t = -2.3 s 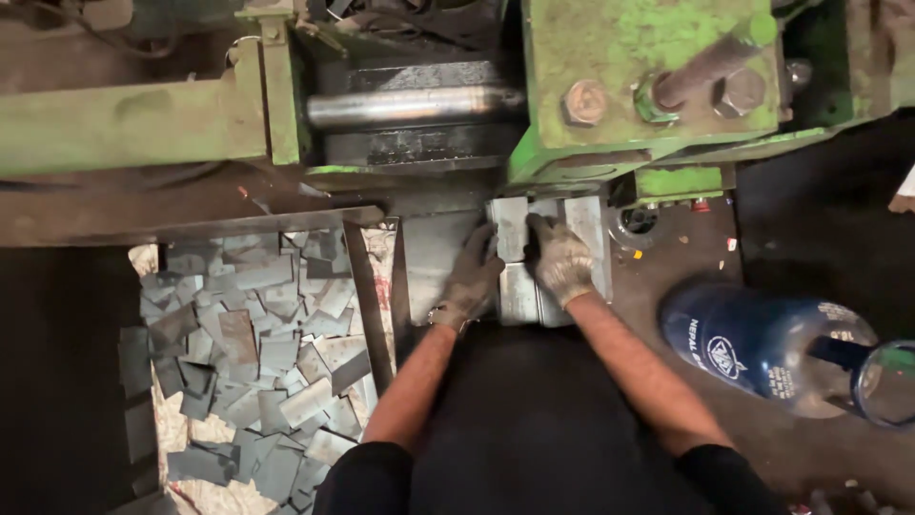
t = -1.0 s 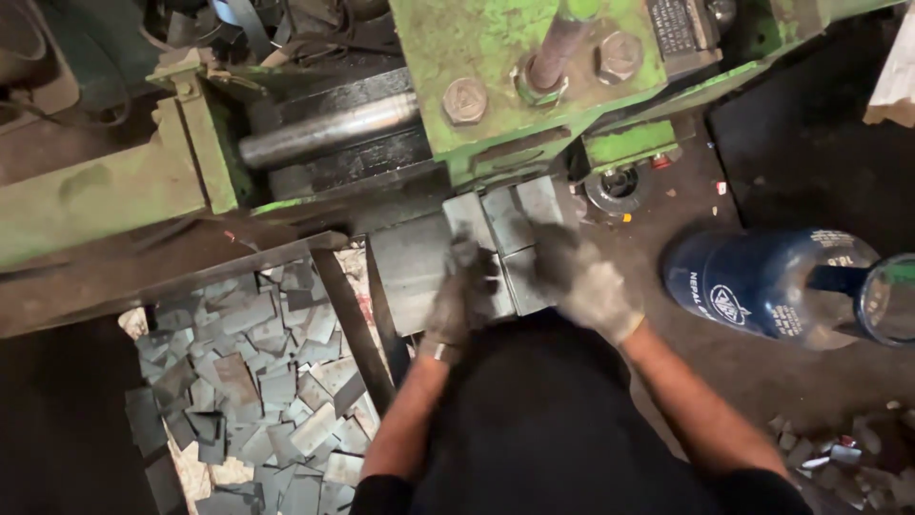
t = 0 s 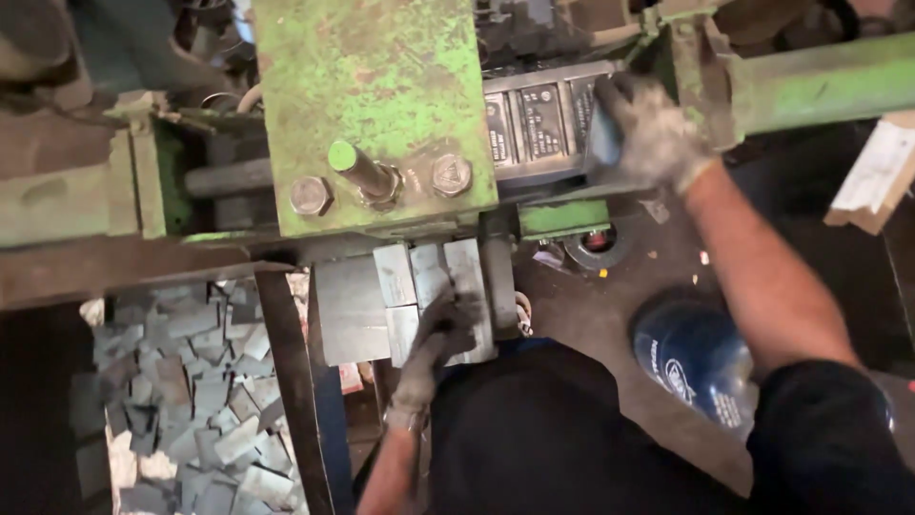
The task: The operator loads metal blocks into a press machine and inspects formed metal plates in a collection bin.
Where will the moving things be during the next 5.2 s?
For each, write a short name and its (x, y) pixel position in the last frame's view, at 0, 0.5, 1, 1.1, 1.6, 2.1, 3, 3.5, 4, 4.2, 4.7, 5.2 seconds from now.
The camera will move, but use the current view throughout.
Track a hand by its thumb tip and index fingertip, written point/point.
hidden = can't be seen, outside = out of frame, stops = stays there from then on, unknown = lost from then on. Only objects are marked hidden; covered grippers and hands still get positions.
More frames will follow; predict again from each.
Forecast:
gray rectangular metal plate: (603, 136) (510, 154) (481, 143) (481, 141) (481, 134) (481, 134) (481, 134) (481, 134) hidden hidden hidden hidden
left hand: (444, 340)/(450, 304) (412, 388)/(408, 357) (375, 427)/(370, 406) (382, 413)/(378, 392) (391, 400)/(392, 379) (399, 377)/(406, 357) (397, 367)/(409, 350) (373, 384)/(390, 364) (355, 392)/(355, 374) (320, 426)/(320, 412) (221, 505)/outside outside
right hand: (591, 183)/(604, 86) (528, 189)/(507, 103) (497, 174)/(490, 85) (488, 174)/(482, 100) (510, 171)/(510, 134) (479, 169)/(468, 134) (561, 145)/(563, 110) (543, 284)/(528, 255) (545, 266)/(531, 252) (534, 281)/(519, 268) (256, 408)/(251, 382) outside

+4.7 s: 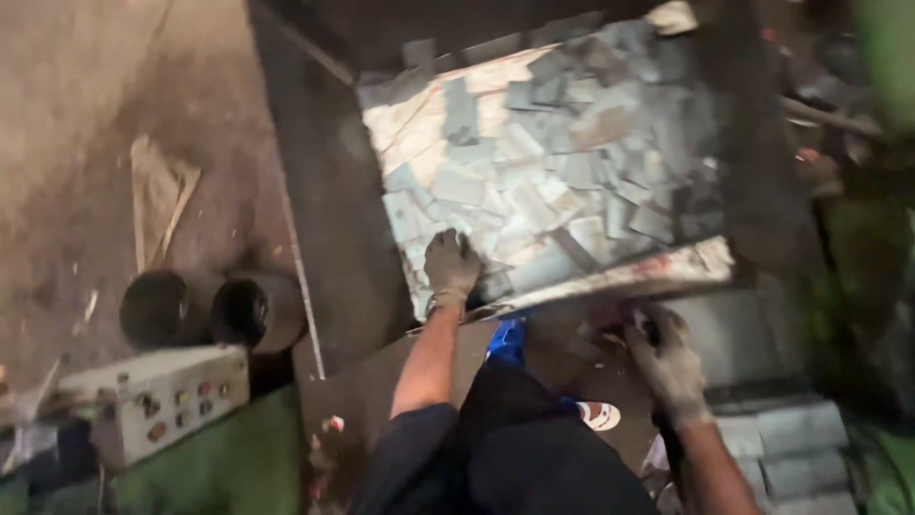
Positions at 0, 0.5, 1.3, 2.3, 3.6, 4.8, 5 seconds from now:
left hand: (475, 250)/(459, 237) (449, 267)/(413, 267) (442, 290)/(413, 286) (418, 292)/(399, 280) (466, 217)/(453, 211) (437, 296)/(438, 292) (453, 309)/(448, 301)
right hand: (636, 328)/(650, 302) (436, 233)/(445, 191) (408, 246)/(420, 211) (454, 274)/(462, 248) (444, 114)/(474, 104) (451, 192)/(457, 150) (451, 197)/(459, 160)

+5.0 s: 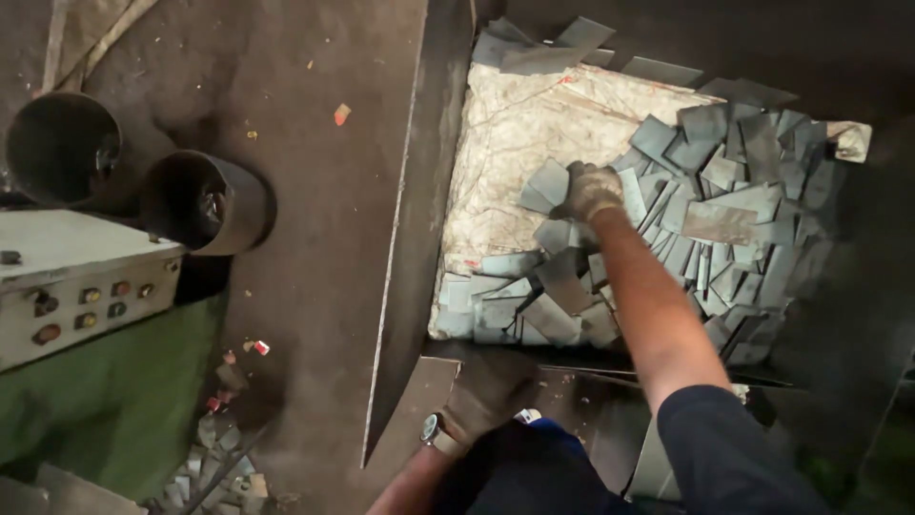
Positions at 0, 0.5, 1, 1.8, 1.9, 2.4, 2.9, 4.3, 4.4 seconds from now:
handful of gray metal plates: hidden hidden hidden (614, 234) (614, 232) outside outside (688, 372) (692, 377)
left hand: (537, 386)/(532, 371) (534, 366)/(533, 354) (573, 266)/(553, 235) (611, 231)/(586, 218) (614, 229)/(592, 211) outside/(739, 501) outside (699, 366)/(699, 377) (711, 375)/(709, 381)
right hand: (550, 213)/(575, 171) (612, 266)/(624, 248) (681, 434)/(681, 407) (659, 503)/(669, 481) (655, 508)/(666, 484) outside outside outside outside

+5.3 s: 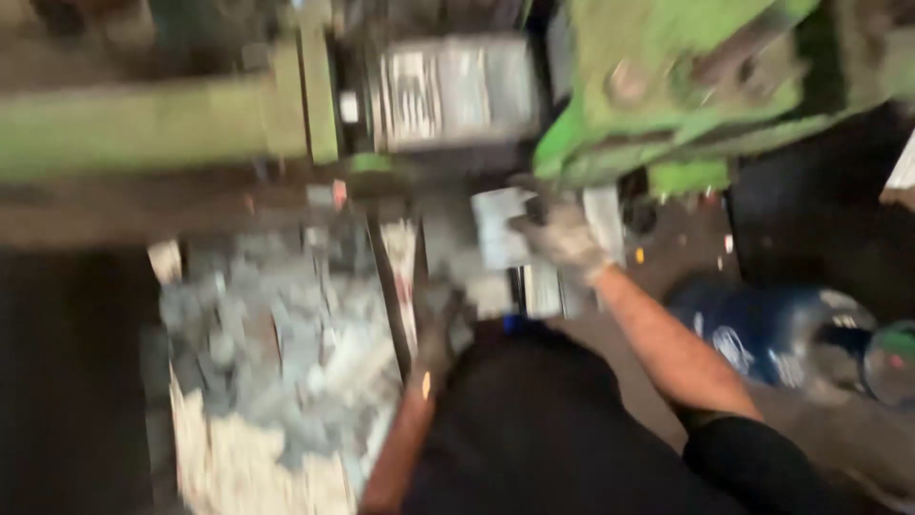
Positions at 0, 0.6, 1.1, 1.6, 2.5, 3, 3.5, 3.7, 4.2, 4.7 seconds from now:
gray rectangular metal plate: (500, 226) (544, 285) (542, 289) (544, 282) stops
gray rectangular metal plate: (463, 89) (463, 89) (463, 89) (463, 89) (480, 58) (601, 303) (589, 288) (590, 281) (579, 284) (579, 284)
gray rectangular metal plate: (512, 83) (512, 83) (512, 83) (512, 83) (512, 83) (512, 83) (512, 83) (512, 83) (514, 77) (478, 147)
handful of gray metal plates: (450, 318) (512, 303) (511, 307) (511, 306) (441, 313) (520, 315) (523, 313) (526, 310) (456, 316) (458, 316)
left hand: (460, 304)/(460, 294) (522, 322)/(517, 282) (522, 324)/(518, 291) (521, 316)/(513, 286) (455, 317)/(443, 293) (537, 327)/(526, 296) (537, 326)/(523, 296) (538, 325)/(522, 293) (477, 326)/(462, 297) (469, 341)/(480, 329)
right hand: (510, 231)/(514, 183) (548, 286)/(562, 252) (544, 326)/(555, 279) (540, 299)/(548, 256) (484, 84)/(492, 59) (621, 305)/(624, 282) (587, 317)/(606, 281) (585, 315)/(607, 272) (484, 127)/(499, 95) (519, 172)/(514, 150)

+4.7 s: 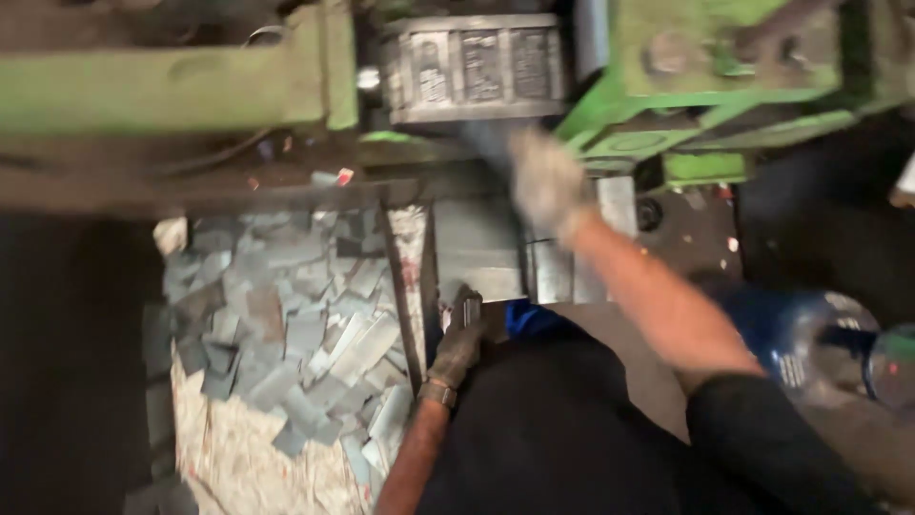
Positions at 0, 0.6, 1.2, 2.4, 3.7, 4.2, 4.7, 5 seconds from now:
gray rectangular metal plate: (489, 140) (634, 286) (621, 271) hidden hidden hidden (617, 265) (617, 265)
handful of gray metal plates: (467, 310) (510, 306) (520, 299) hidden hidden hidden hidden hidden
left hand: (479, 335)/(489, 323) (523, 320)/(515, 296) (538, 315)/(518, 280) (406, 267)/(426, 257) (399, 247)/(433, 236) (407, 281)/(429, 268) (421, 273)/(439, 268) (409, 270)/(434, 262)
right hand: (529, 165)/(525, 142) (645, 297)/(653, 273) (627, 310)/(627, 262) (431, 113)/(385, 25) (345, 17)/(353, 12) outside unknown

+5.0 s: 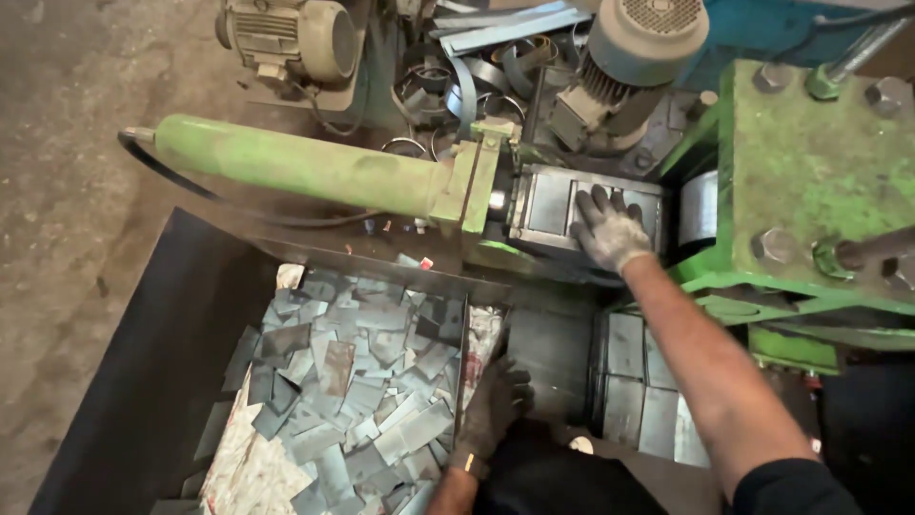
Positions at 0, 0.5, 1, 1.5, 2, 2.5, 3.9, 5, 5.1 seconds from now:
long gray metal plate: hidden hidden hidden hidden hidden hidden hidden (455, 466) (470, 451)
left hand: (494, 364)/(516, 363) (503, 355)/(521, 353) (496, 353)/(516, 352) (508, 360)/(530, 354) (584, 391)/(601, 380) (578, 440)/(593, 429) (483, 477)/(471, 460) (443, 475)/(457, 424) (444, 456)/(480, 418)
right hand: (575, 227)/(580, 195) (551, 201)/(558, 172) (543, 206)/(548, 177) (556, 269)/(574, 229) (788, 375)/(794, 370) (774, 362)/(770, 345) (459, 381)/(458, 355) (471, 510)/(437, 428) (522, 513)/(477, 429)

